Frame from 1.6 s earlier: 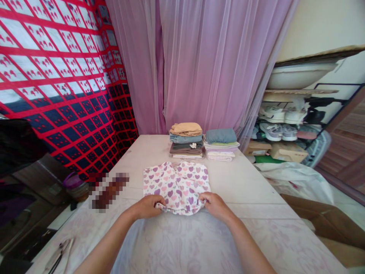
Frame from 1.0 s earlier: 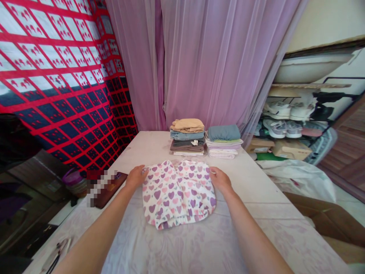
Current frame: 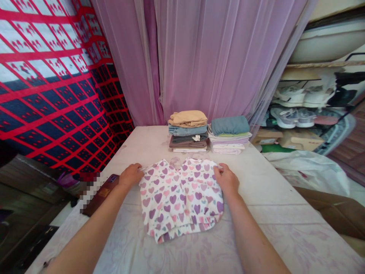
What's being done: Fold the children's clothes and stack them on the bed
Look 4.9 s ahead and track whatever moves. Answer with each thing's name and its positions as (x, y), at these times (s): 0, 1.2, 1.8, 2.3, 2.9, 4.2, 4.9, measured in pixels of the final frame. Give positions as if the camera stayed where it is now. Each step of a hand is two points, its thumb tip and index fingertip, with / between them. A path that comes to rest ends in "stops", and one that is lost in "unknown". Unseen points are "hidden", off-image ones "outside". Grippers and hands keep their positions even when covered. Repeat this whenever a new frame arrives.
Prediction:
left hand: (142, 172)/(142, 170) (172, 172)/(173, 164) (189, 181)/(188, 171) (197, 175)/(194, 164) (205, 216)/(204, 205) (182, 220)/(183, 219) (171, 238)/(178, 234)
right hand: (215, 168)/(218, 166) (215, 165)/(215, 166) (216, 166)/(216, 163) (214, 165)/(214, 161) (217, 166)/(216, 161) (203, 222)/(201, 219) (219, 230)/(213, 232)

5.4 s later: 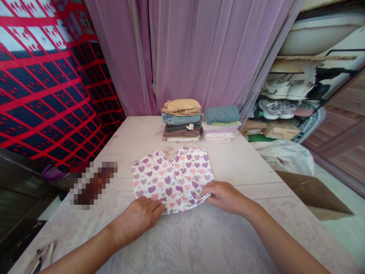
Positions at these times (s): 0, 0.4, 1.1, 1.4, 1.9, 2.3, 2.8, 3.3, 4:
white heart-print children's shorts: (173, 180) (180, 125) (177, 173) (178, 173) (176, 173) (175, 171) (175, 170) (171, 170) (171, 169)
left hand: (157, 209)/(161, 210) (149, 110)/(149, 108) (155, 200)/(157, 199) (169, 189)/(163, 192) (205, 194)/(203, 191) (198, 184)/(199, 176) (198, 195)/(209, 191) (192, 197)/(194, 193) (196, 200)/(198, 194)
right hand: (207, 195)/(200, 198) (213, 109)/(205, 107) (206, 200)/(191, 199) (212, 168)/(208, 167) (207, 149)/(207, 152) (213, 149)/(211, 150) (202, 142)/(202, 143) (184, 147)/(184, 150) (181, 151)/(180, 150)

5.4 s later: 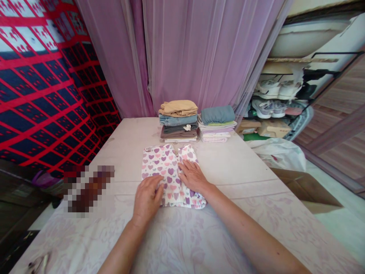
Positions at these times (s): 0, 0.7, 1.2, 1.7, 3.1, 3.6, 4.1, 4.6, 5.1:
white heart-print children's shorts: (172, 177) (165, 179) (179, 178) (182, 180) (178, 181) (174, 181) (176, 181) stops
left hand: (163, 185)/(164, 179) (150, 191)/(147, 193) (163, 195)/(163, 187) (175, 198)/(177, 195) (157, 181)/(155, 180) (153, 185)/(155, 176) (153, 172)/(154, 174) (161, 155)/(158, 153) (163, 163)/(164, 156)
right hand: (180, 173)/(178, 163) (147, 154)/(144, 147) (165, 145)/(163, 146) (173, 149)/(170, 144) (174, 157)/(172, 153) (163, 147)/(158, 141) (173, 148)/(171, 150) (189, 153)/(189, 152) (192, 159)/(190, 159)

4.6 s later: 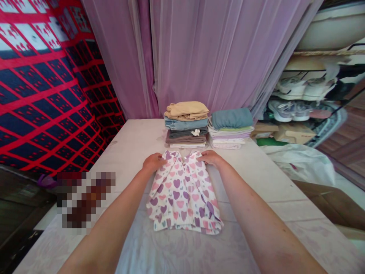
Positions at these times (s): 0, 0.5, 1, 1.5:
white heart-print children's shorts: (184, 193) (184, 196) (185, 201) (183, 202)
left hand: (166, 162)/(163, 159) (168, 174)/(169, 165) (155, 191)/(166, 190) (148, 183)/(151, 175)
right hand: (196, 160)/(197, 160) (201, 170)/(199, 169) (213, 185)/(201, 185) (209, 179)/(197, 178)

